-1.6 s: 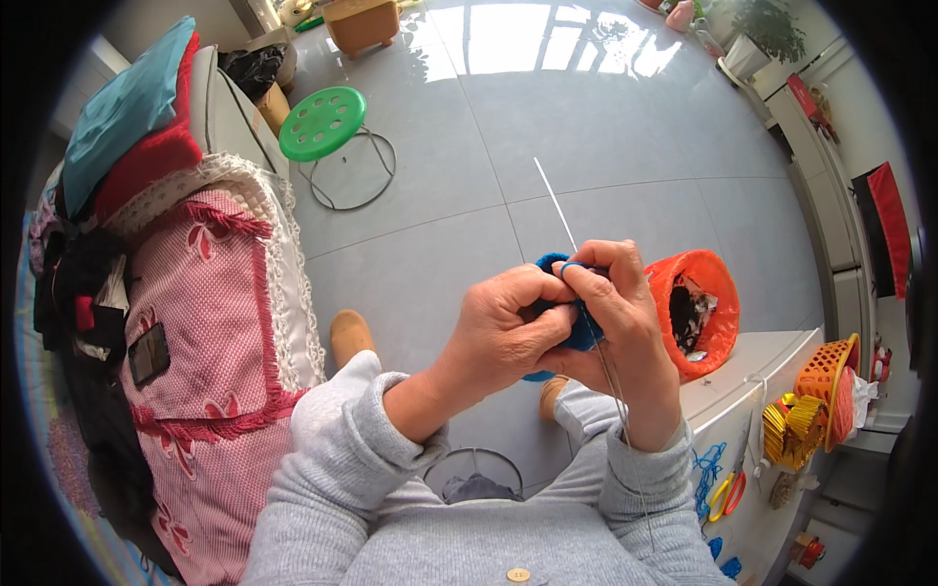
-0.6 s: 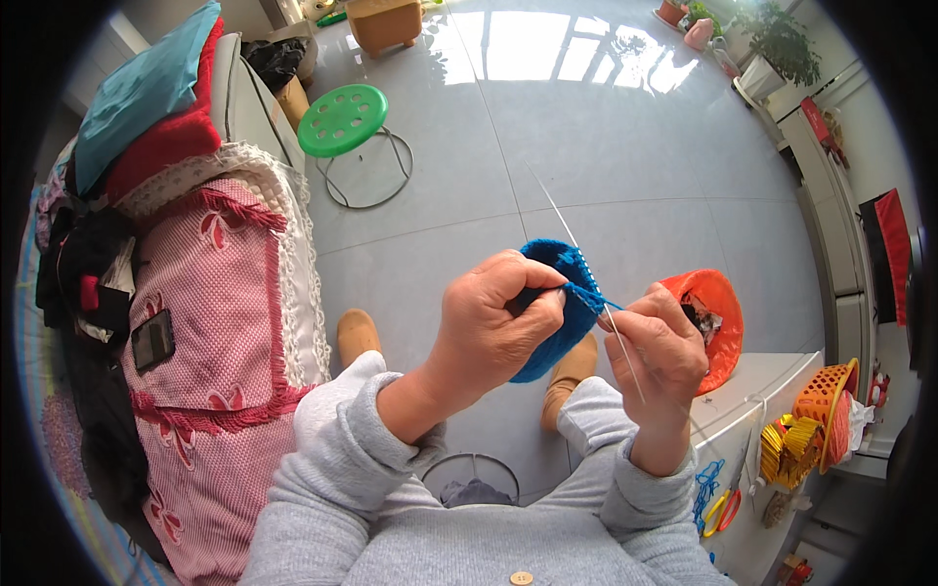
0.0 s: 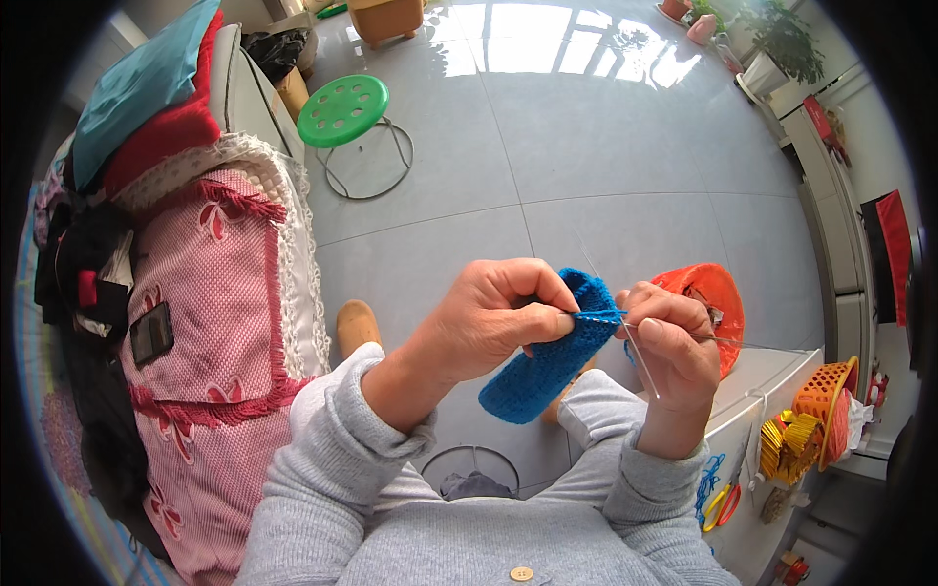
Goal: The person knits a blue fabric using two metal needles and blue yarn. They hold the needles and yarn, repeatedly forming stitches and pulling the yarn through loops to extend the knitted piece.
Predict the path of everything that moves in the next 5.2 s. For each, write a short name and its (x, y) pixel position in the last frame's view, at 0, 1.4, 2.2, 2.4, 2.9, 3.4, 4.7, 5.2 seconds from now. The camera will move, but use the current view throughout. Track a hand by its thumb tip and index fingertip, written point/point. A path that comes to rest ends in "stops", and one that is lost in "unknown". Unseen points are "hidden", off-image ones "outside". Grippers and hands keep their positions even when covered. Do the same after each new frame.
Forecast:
blue knitted fabric: (554, 355) (557, 347) (560, 328) (556, 352) (550, 361) (542, 354) (548, 332) (550, 329)
metal knitting needle: (613, 305) (590, 299) (593, 285) (612, 289) (616, 293) (608, 294) (597, 274) (597, 271)
metal knitting needle: (654, 328) (644, 335) (615, 323) (638, 326) (677, 334) (681, 343) (664, 375) (670, 366)
left hand: (568, 317)/(575, 313) (574, 325)/(578, 316) (577, 326)/(571, 309) (579, 317)/(572, 305) (562, 302)/(569, 290) (556, 300)/(557, 289) (548, 278)/(550, 270) (549, 279)/(553, 275)
right hand: (650, 330)/(628, 329) (619, 337)/(605, 344) (628, 343)/(611, 334) (643, 314)/(630, 308) (657, 316)/(637, 316) (661, 335)/(636, 324) (618, 333)/(616, 323) (625, 335)/(620, 327)

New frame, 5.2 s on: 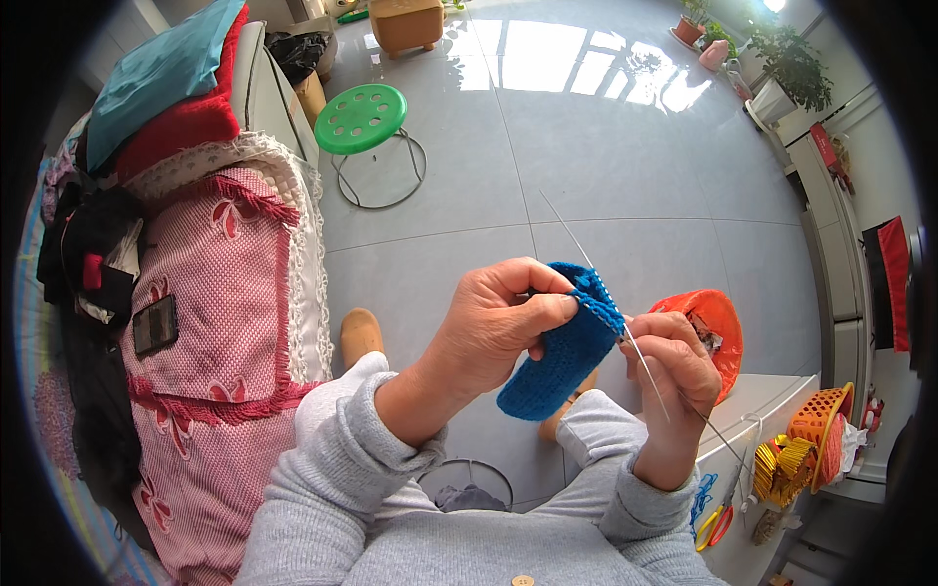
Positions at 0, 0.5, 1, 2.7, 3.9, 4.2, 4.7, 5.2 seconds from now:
blue knitted fabric: (564, 349) (563, 346) (568, 354) (611, 339) (582, 324) (569, 348) (560, 380) (563, 375)
metal knitting needle: (611, 296) (609, 296) (617, 304) (618, 303) (602, 284) (619, 309) (625, 328) (611, 324)
metal knitting needle: (674, 387) (673, 387) (672, 390) (637, 432) (641, 390) (669, 359) (658, 344) (651, 351)
left hand: (566, 301)/(569, 297) (566, 302)/(569, 299) (568, 301)/(573, 299) (586, 347)/(596, 339) (567, 295)/(573, 279) (567, 314)/(574, 309) (579, 333)/(585, 326) (592, 332)/(589, 329)
right hand: (634, 357)/(630, 349) (637, 356)/(630, 349) (637, 351)/(631, 341) (574, 389)/(625, 312) (614, 345)/(621, 333) (642, 353)/(637, 336) (663, 343)/(641, 343) (645, 349)/(622, 352)

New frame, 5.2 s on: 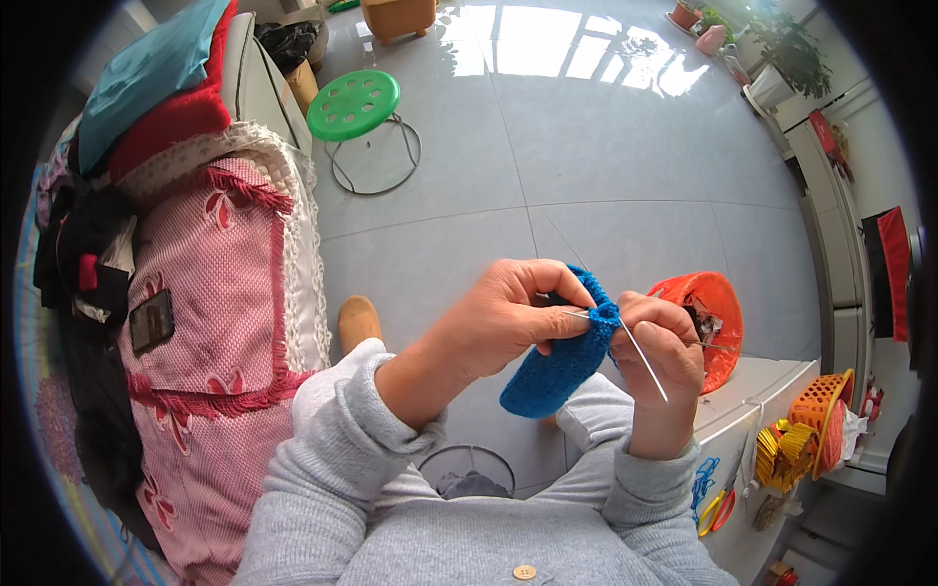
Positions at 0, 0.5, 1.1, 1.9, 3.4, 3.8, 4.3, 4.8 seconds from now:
blue knitted fabric: (563, 356) (571, 364) (561, 355) (568, 354) (569, 321) (577, 312) (616, 327) (602, 317)
metal knitting needle: (611, 303) (624, 290) (624, 295) (625, 289) (611, 272) (600, 256) (625, 301) (612, 273)
metal knitting needle: (652, 331) (671, 324) (693, 340) (673, 321) (672, 365) (657, 381) (639, 416) (643, 383)
left hand: (592, 311)/(589, 308) (579, 308)/(583, 296) (576, 301)/(578, 287) (574, 291)/(577, 285) (571, 284)/(570, 274) (574, 286)/(579, 277) (593, 337)/(603, 328) (589, 303)/(597, 296)
right hand: (647, 329)/(623, 332) (664, 306)/(651, 324) (667, 324)/(644, 324) (671, 305)/(645, 314) (628, 324)/(620, 316) (602, 328)/(607, 320) (572, 368)/(624, 292) (581, 346)/(638, 283)

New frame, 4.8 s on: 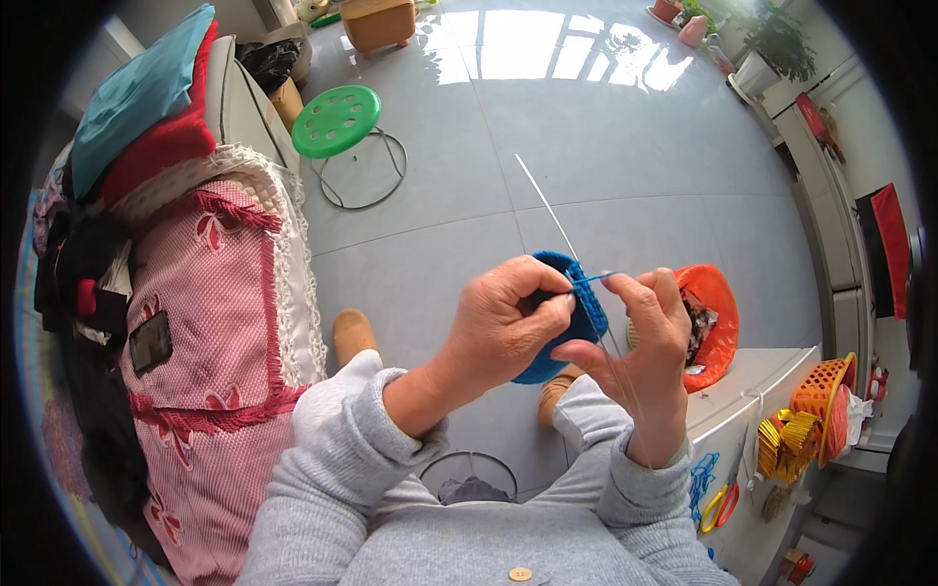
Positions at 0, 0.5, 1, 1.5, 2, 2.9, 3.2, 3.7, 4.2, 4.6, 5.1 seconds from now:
blue knitted fabric: (577, 319) (559, 297) (552, 299) (543, 338) (536, 346) (540, 348) (540, 349) (538, 354) (548, 353) (540, 359) (540, 355)
metal knitting needle: (585, 274) (568, 255) (569, 254) (595, 290) stops
metal knitting needle: (623, 384) (636, 370) (653, 370) (639, 324) (641, 310) (643, 315) (645, 315) (646, 324) (656, 313) (669, 324) (677, 329)
left hand: (563, 305)/(571, 298) (548, 278)/(542, 260) (536, 277)/(544, 269) (547, 323)/(549, 317) (548, 305)/(555, 301) (548, 299)/(552, 286) (545, 296)/(551, 284) (555, 299)/(560, 289) (547, 289)/(552, 280) stops
right hand: (556, 350)/(612, 283) (575, 321)/(595, 313) (602, 327)/(606, 311) (641, 337)/(622, 324) (645, 314)/(622, 309) (642, 314)/(623, 299) (647, 315)/(624, 298) (629, 316)/(610, 320) (647, 296)/(642, 315) (645, 305)/(634, 312) (647, 311)/(627, 312)

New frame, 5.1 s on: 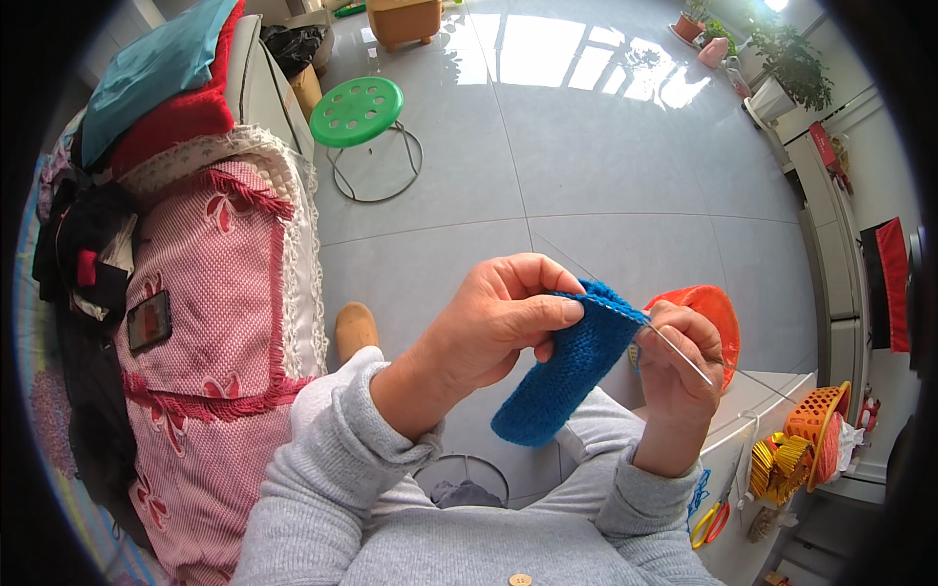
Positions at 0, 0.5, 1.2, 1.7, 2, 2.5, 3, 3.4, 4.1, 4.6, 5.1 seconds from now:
blue knitted fabric: (567, 366) (574, 333) (588, 319) (612, 346) (598, 327) (589, 309) (584, 307) (569, 353) (569, 373) stops
metal knitting needle: (627, 306) (621, 289) (596, 264) (616, 310) (606, 280) (599, 259) (603, 263) (627, 312) (632, 326) (613, 313) (626, 302)
metal knitting needle: (696, 349) (688, 365) (635, 377) (623, 425) (629, 411) (655, 386) (666, 380) (666, 339) (660, 346) (645, 344) (640, 326)
left hand: (574, 304)/(579, 294) (580, 298)/(576, 286) (576, 305)/(579, 298) (592, 343)/(605, 337) (581, 309)/(585, 304) (568, 282)/(568, 260) (564, 291)/(569, 278) (565, 327)/(573, 323) (585, 346)/(586, 341) (584, 341)/(590, 329) (581, 320)/(580, 304)
right hand: (669, 329)/(650, 329) (642, 335)/(636, 333) (586, 361)/(645, 309) (566, 386)/(604, 298) (570, 364)/(629, 291) (600, 334)/(617, 333) (627, 342)/(629, 323) (666, 357)/(642, 340) (670, 343)/(645, 342) (652, 349)/(631, 338) (672, 319)/(654, 321)

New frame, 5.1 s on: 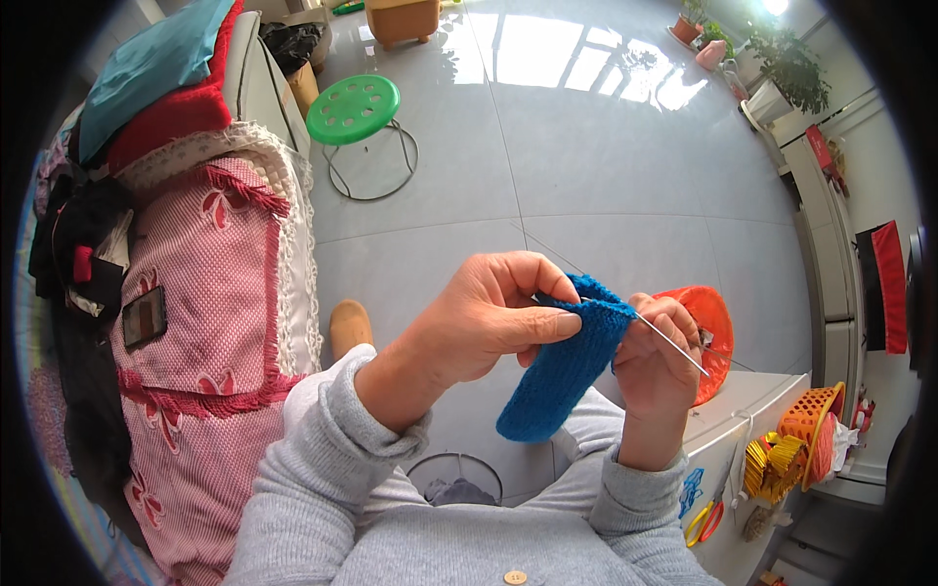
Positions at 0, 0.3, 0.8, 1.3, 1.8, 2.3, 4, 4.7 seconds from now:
blue knitted fabric: (561, 366) (558, 365) (558, 355) (560, 345) (562, 335) (557, 338) (547, 384) (545, 389)
metal knitting needle: (619, 299) (616, 304) (615, 303) (611, 295) (607, 286) (607, 288) (631, 338) (653, 350)
metal knitting needle: (633, 324) (659, 333) (685, 346) (687, 347) (683, 371) (673, 373) (665, 406) (681, 390)
right hand: (665, 317)/(647, 319) (664, 333)/(648, 326) (654, 336)/(641, 328) (654, 340)/(642, 327) (634, 338)/(631, 329) (618, 333)/(624, 323) (607, 346)/(617, 320) (639, 355)/(621, 325)

